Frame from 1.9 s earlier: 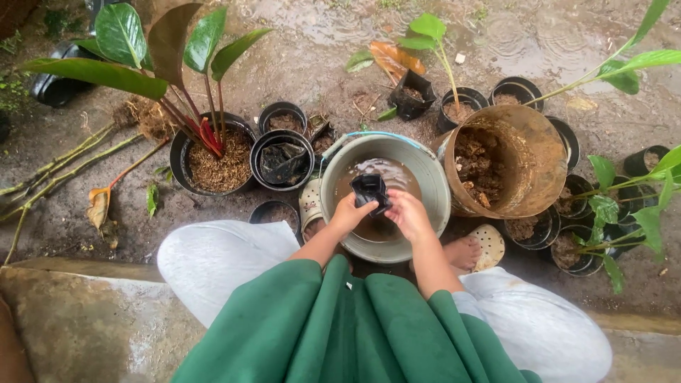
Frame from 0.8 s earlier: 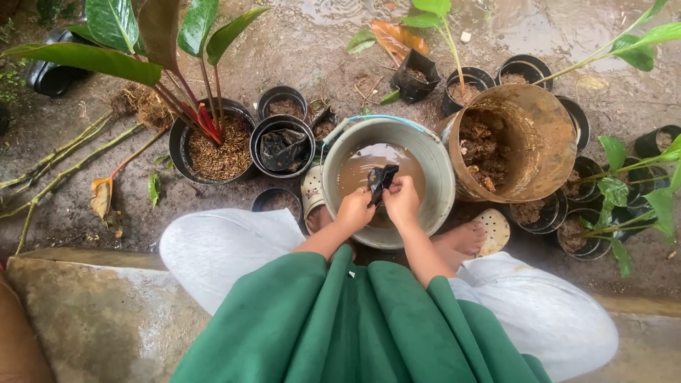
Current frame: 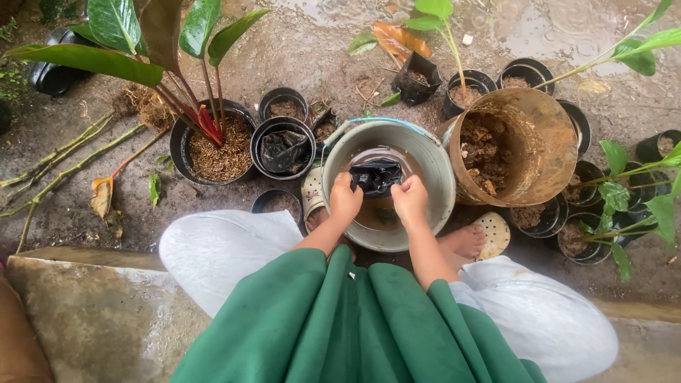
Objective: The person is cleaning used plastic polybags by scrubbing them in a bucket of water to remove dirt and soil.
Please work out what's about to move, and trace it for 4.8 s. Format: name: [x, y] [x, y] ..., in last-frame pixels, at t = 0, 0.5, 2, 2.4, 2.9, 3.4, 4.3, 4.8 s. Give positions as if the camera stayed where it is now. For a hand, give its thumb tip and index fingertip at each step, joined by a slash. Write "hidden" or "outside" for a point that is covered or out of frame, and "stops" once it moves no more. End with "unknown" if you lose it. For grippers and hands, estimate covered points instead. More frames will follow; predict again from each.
black plastic polybag: [376, 178] [384, 185] [374, 194] [381, 181] [378, 176] [382, 179] [368, 179] [369, 179]
left hand: [356, 186]/[353, 177] [374, 184]/[374, 193] [350, 184]/[347, 182] [353, 178]/[345, 176] [361, 177]/[352, 180] [354, 182]/[346, 178] [359, 179]/[362, 179] [361, 191]/[365, 187]
right hand: [397, 188]/[401, 192] [391, 183]/[400, 181] [395, 196]/[402, 198] [405, 174]/[408, 183] [380, 185]/[388, 173] [409, 191]/[413, 188] [391, 180]/[393, 172] [384, 181]/[387, 179]

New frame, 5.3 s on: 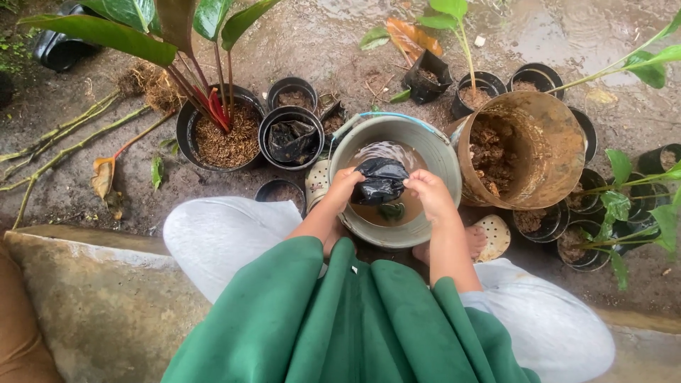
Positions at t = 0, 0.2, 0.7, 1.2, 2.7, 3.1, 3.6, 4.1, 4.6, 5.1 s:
black plastic polybag: [380, 181] [380, 182] [381, 191] [395, 173] [380, 186] [381, 194] [371, 176] [376, 170] [371, 172] [367, 176]
left hand: [363, 177]/[367, 174] [366, 174]/[370, 167] [380, 181]/[381, 174] [384, 189]/[388, 182] [372, 192]/[374, 184] [364, 166]/[382, 176] [384, 183]/[388, 183] [373, 185]/[380, 168] [376, 189]/[369, 180] [385, 187]/[375, 185]
right hand: [406, 181]/[410, 183] [407, 178]/[412, 180] [403, 172]/[401, 174] [423, 172]/[413, 180] [410, 175]/[407, 187] [407, 172]/[411, 186] [381, 209]/[394, 182] [391, 203]/[395, 186] [379, 207]/[380, 197] [378, 205]/[374, 199]

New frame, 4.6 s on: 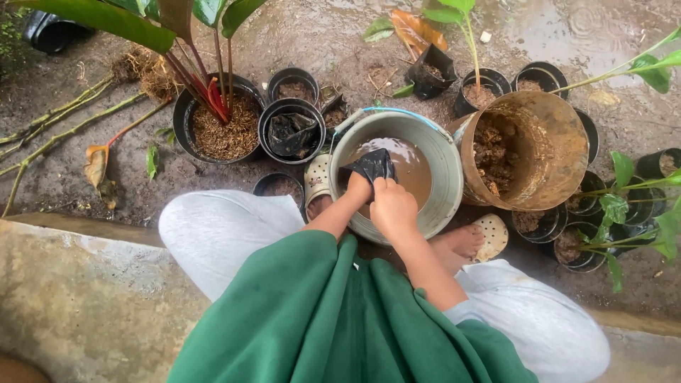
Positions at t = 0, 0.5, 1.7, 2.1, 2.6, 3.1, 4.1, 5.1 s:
black plastic polybag: [371, 168] [368, 172] [384, 186] [396, 167] [395, 179] [373, 164] stops
green scrubbing cloth: [391, 209] [391, 209] [391, 209] [391, 209] [391, 209] [391, 209] [413, 195] [417, 197]
left hand: [375, 185]/[369, 175] [385, 183]/[375, 181] [392, 202]/[392, 187] [368, 160]/[379, 169] [374, 164]/[379, 165] [370, 174]/[353, 192] [372, 176]/[353, 187] [374, 177]/[353, 185]
right hand: [380, 204]/[381, 194] [378, 202]/[375, 196] [410, 168]/[409, 172] [435, 163]/[431, 168] [432, 168]/[430, 172] [390, 190]/[400, 181] [383, 201]/[389, 199] [384, 204]/[387, 203]

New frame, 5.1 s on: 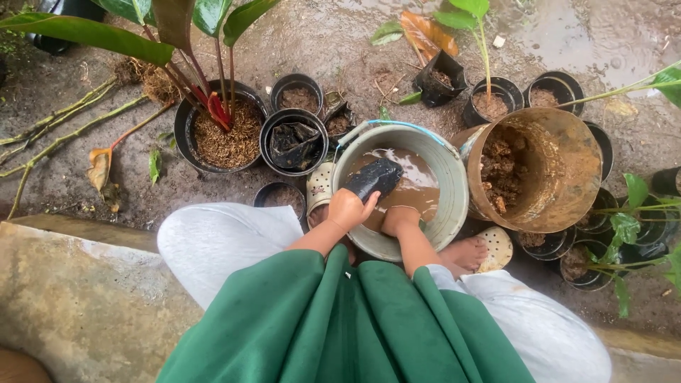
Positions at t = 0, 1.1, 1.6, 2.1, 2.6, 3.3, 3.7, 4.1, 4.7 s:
black plastic polybag: [375, 180] [375, 179] [375, 180] [373, 177] [383, 197] [387, 186] [381, 198] [381, 198] [381, 175]
green scrubbing cloth: [421, 224] [425, 223] [425, 224] [405, 214] [416, 202] [372, 206] [404, 188] [412, 192] [392, 203]
left hand: [378, 199]/[356, 204] [377, 200]/[356, 207] [377, 200]/[355, 206] [378, 195]/[357, 207] [377, 188]/[361, 194] [367, 187]/[380, 191] [376, 190]/[388, 196] [375, 184]/[381, 190] [379, 201]/[379, 201]
right hand: [387, 222]/[391, 219] [401, 217]/[400, 218] [398, 212]/[399, 217] [398, 196]/[404, 196] [426, 178]/[432, 172] [364, 201]/[374, 199] [399, 183]/[409, 187] [395, 187]/[414, 190] [391, 211]/[399, 195]

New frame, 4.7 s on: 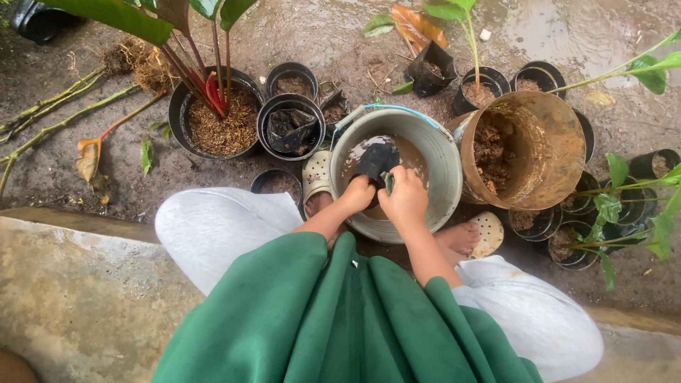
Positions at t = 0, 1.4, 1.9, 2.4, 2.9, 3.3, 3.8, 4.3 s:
black plastic polybag: [376, 161] [363, 188] [371, 202] [384, 193] [379, 190] [380, 179] stops
green scrubbing cloth: [388, 182] [385, 168] [392, 173] [435, 170] [419, 201] [423, 183] [428, 188] [427, 191]
left hand: [374, 185]/[373, 187] [383, 186]/[392, 187] [381, 186]/[394, 188] [380, 180]/[391, 184] [381, 164]/[390, 170] [381, 158]/[389, 166] [371, 165]/[375, 161] [359, 168]/[363, 163]
right hand: [386, 192]/[394, 176] [370, 187]/[374, 167] [385, 171]/[396, 176] [421, 160]/[429, 173] [409, 166]/[434, 176] [412, 172]/[423, 170] [410, 180]/[421, 178] [416, 182]/[418, 182]

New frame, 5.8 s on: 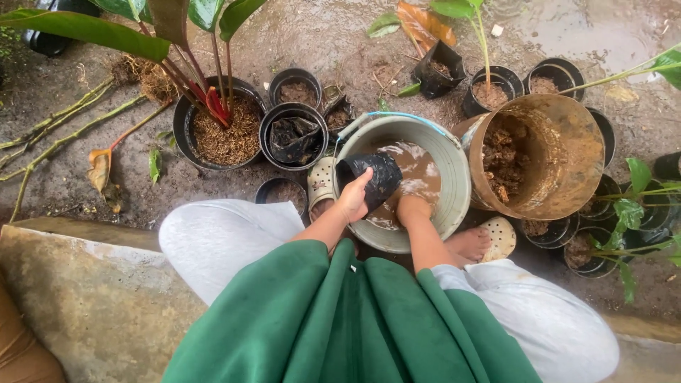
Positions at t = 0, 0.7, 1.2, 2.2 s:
black plastic polybag: [373, 178] [372, 185] [385, 169] [376, 176]
green scrubbing cloth: hidden [399, 177] [386, 193] hidden
left hand: [371, 167]/[379, 171] [382, 171]/[399, 175] [370, 166]/[389, 175] [386, 194]/[370, 187]
right hand: [405, 206]/[408, 207] [391, 172]/[400, 170] [375, 187]/[380, 196] [397, 213]/[399, 208]

